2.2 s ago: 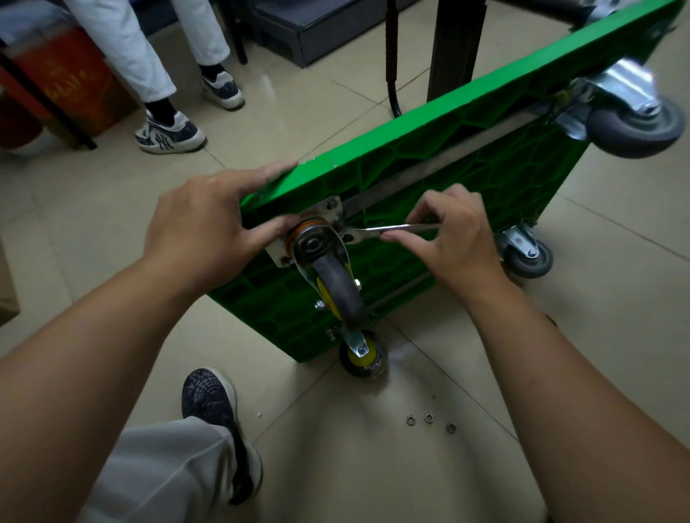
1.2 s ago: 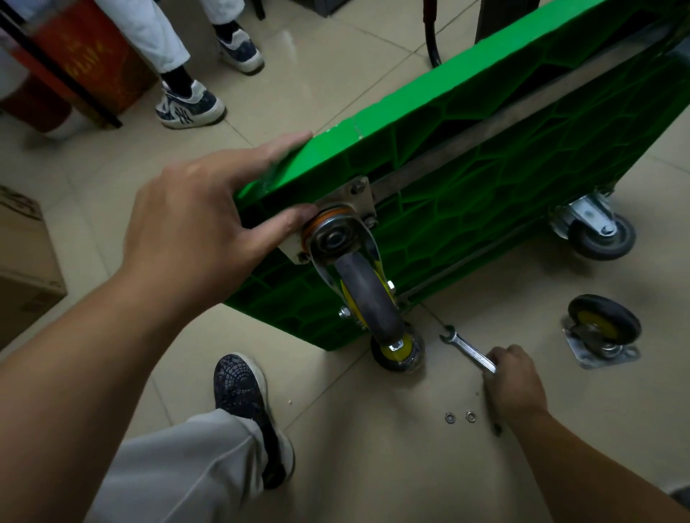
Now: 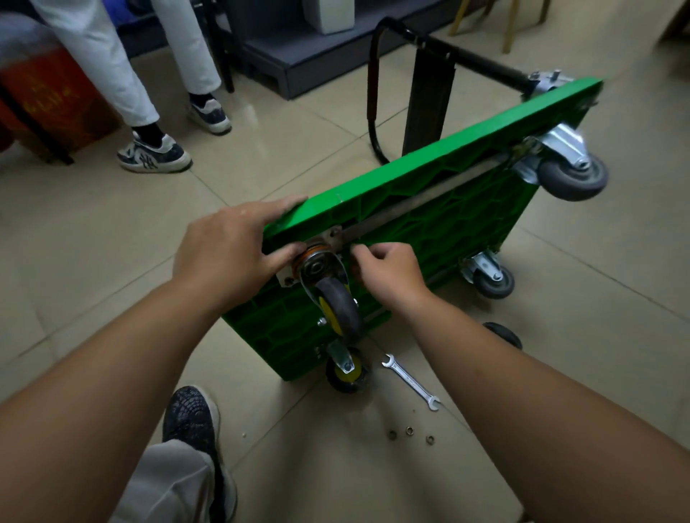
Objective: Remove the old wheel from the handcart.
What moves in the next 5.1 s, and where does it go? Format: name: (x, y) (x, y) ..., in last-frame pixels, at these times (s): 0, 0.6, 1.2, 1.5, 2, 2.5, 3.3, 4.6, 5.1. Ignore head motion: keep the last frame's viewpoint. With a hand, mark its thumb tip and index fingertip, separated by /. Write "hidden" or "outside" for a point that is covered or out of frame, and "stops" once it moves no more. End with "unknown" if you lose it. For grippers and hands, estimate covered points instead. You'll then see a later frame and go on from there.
small steel hex nut: (354, 249) (344, 255) (345, 259) (344, 257) (343, 256) (345, 257) (345, 259) (344, 258) (347, 267)
right hand: (355, 246)/(359, 274) (341, 251)/(336, 275) (336, 260)/(344, 265) (340, 267)/(346, 262) (340, 253)/(341, 272) (342, 266)/(346, 258) (336, 266)/(344, 262) (336, 258)/(342, 266) (343, 273)/(351, 270)

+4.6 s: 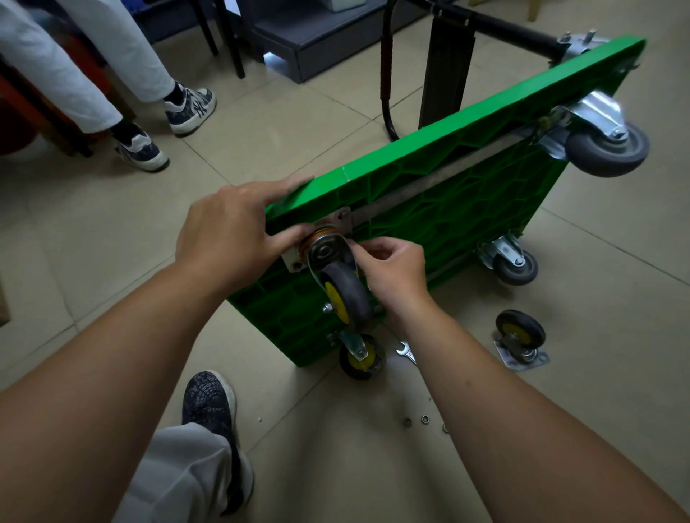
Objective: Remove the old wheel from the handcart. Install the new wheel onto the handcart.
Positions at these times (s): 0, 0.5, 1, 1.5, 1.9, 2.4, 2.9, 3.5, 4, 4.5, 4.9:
green platform handcart: (437, 196) (438, 195) (441, 193) (424, 205) (418, 208) (426, 205) (423, 217) (412, 226) (390, 217) stops
caster wheel with grey tire and yellow hub: (337, 276) (339, 275) (339, 276) (339, 280) (338, 281) (338, 280) (341, 270) (411, 296) (574, 344) (597, 373) (578, 365)
caster wheel with black tire and yellow hub: (521, 338) (521, 338) (521, 338) (521, 338) (521, 338) (521, 338) (521, 338) (521, 338) (521, 338) (544, 336) (525, 338)
small steel hex nut: (354, 243) (357, 252) (379, 298) (413, 394) stops
left hand: (309, 223)/(309, 164) (310, 222)/(309, 164) (310, 224)/(310, 166) (309, 227)/(310, 171) (309, 224)/(305, 170) (310, 225)/(309, 169) (318, 215)/(321, 170) (367, 223)/(378, 195) (478, 321)/(491, 271) (548, 335)/(561, 316) (523, 333)/(530, 303)
right hand: (345, 243)/(352, 251) (353, 258)/(360, 255) (372, 303)/(381, 298) (412, 400)/(418, 393) (418, 399)/(419, 396) (404, 359)/(411, 357) (310, 297)/(349, 251) (410, 338)/(441, 320) (600, 371)/(636, 359) (607, 382)/(635, 382) (585, 370)/(607, 368)

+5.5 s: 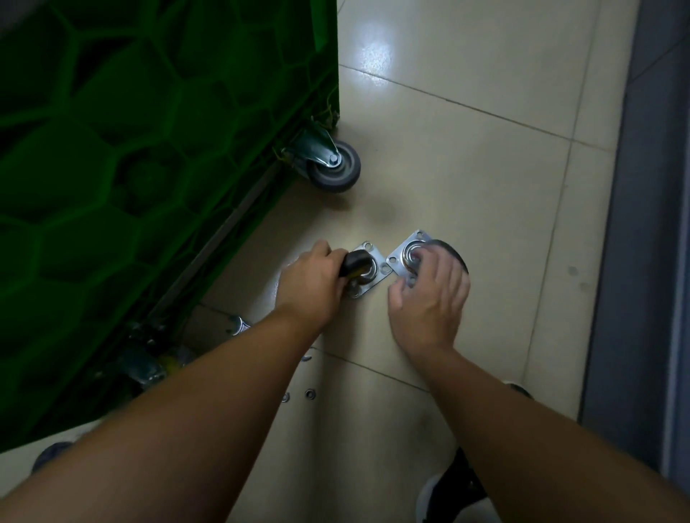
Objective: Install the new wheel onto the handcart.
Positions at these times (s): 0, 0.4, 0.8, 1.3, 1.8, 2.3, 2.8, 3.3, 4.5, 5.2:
green platform handcart: (135, 167) (135, 167) (135, 167) (135, 167) (135, 167) (113, 165) (135, 137) (131, 116) (134, 104) (137, 101)
caster wheel with black tire and yellow hub: (357, 267) (326, 274) (337, 272) (347, 253) (293, 252) outside outside outside outside outside
left hand: (344, 275)/(345, 259) (332, 287)/(315, 274) (302, 299)/(311, 290) (278, 298)/(287, 285) (71, 311)/(107, 265) unknown
right hand: (402, 279)/(417, 259) (341, 257)/(340, 288) (320, 287)/(339, 268) (344, 260)/(357, 264) (270, 297)/(290, 278) outside unknown

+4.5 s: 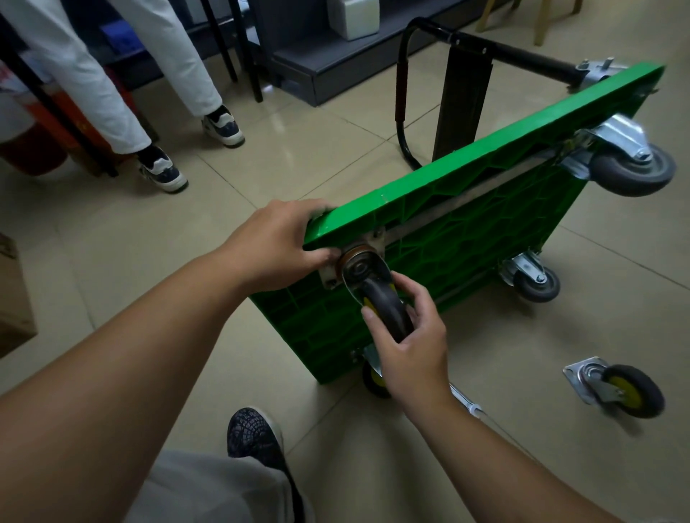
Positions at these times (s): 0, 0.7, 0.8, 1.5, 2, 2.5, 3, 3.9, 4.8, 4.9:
green platform handcart: (447, 216) (451, 215) (450, 211) (458, 200) (456, 197) (448, 197) (444, 206) (456, 214) (457, 228) (457, 226)
caster wheel with black tire and yellow hub: (374, 289) (375, 287) (379, 284) (421, 261) (420, 259) (420, 262) (421, 262) (428, 275) (472, 295) (469, 295)
small steel hex nut: (433, 442) (433, 442) (433, 442) (433, 442) (433, 442) (433, 442) (433, 443) (502, 328) (510, 334) (497, 333)
left hand: (339, 251)/(342, 213) (341, 246)/(343, 203) (345, 242)/(343, 202) (380, 226)/(384, 184) (379, 226)/(380, 185) (381, 224)/(382, 185) (385, 224)/(384, 185) (394, 239)/(387, 198) (434, 279)/(420, 230) (431, 281)/(418, 233)
right hand: (365, 314)/(389, 277) (364, 308)/(387, 282) (368, 303)/(391, 275) (413, 281)/(430, 253) (412, 280)/(429, 251) (436, 401)/(439, 369) (434, 435)/(437, 421) (507, 345)/(506, 331) (505, 353)/(518, 328) (486, 349)/(500, 330)

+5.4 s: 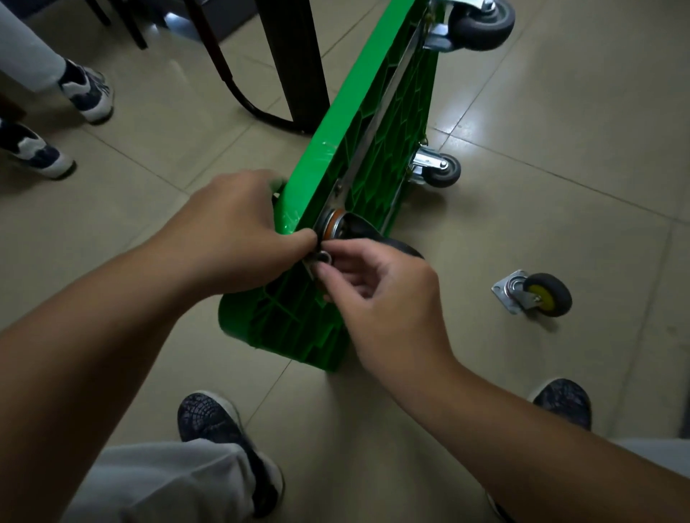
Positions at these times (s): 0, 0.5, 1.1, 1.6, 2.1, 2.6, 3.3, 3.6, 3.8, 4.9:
small steel hex nut: (323, 257) (308, 259) (304, 254) (301, 256) (303, 250) (308, 254) stops
left hand: (317, 228)/(304, 194) (316, 220)/(301, 197) (315, 225)/(311, 149) (313, 222)/(311, 126) (313, 221)/(313, 127) (311, 218)/(325, 110) (311, 217)/(327, 112) (312, 219)/(328, 112) (310, 219)/(327, 110) (311, 219)/(324, 117)
right hand: (322, 266)/(322, 246) (316, 263)/(319, 246) (312, 262)/(315, 250) (305, 270)/(312, 251) (310, 259)/(315, 248) (313, 264)/(315, 246) (310, 251)/(315, 245) (314, 266)/(316, 245) stops

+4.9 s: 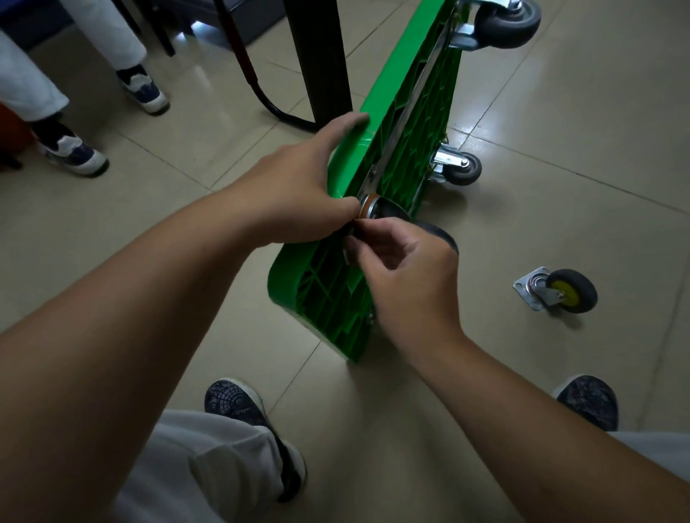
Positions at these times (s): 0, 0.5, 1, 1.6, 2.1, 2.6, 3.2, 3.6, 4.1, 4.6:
silver open-end wrench: hidden hidden hidden hidden hidden hidden (431, 331) (436, 336) (443, 342) (469, 283)
caster wheel with black tire and yellow hub: (404, 219) (401, 218) (400, 219) (403, 225) (407, 229) (407, 233) (403, 229) (404, 216) (403, 220) (407, 230)
small steel hex nut: (353, 229) (351, 228) (352, 230) (350, 230) (349, 245) stops
left hand: (351, 201)/(366, 105) (353, 201)/(365, 101) (354, 197)/(363, 97) (355, 196)/(364, 97) (356, 196)/(366, 99) (355, 196)/(364, 98) (372, 194)/(374, 91) (371, 192)/(376, 89) (369, 190)/(376, 90) (373, 197)/(376, 95)
right hand: (353, 241)/(354, 225) (350, 240)/(352, 226) (355, 235)/(348, 237) (352, 234)/(349, 239) (344, 254)/(352, 241) (344, 263)/(351, 241) (436, 344)/(436, 321) (435, 358)/(430, 341) (448, 351)/(458, 339) (475, 281)/(478, 297)

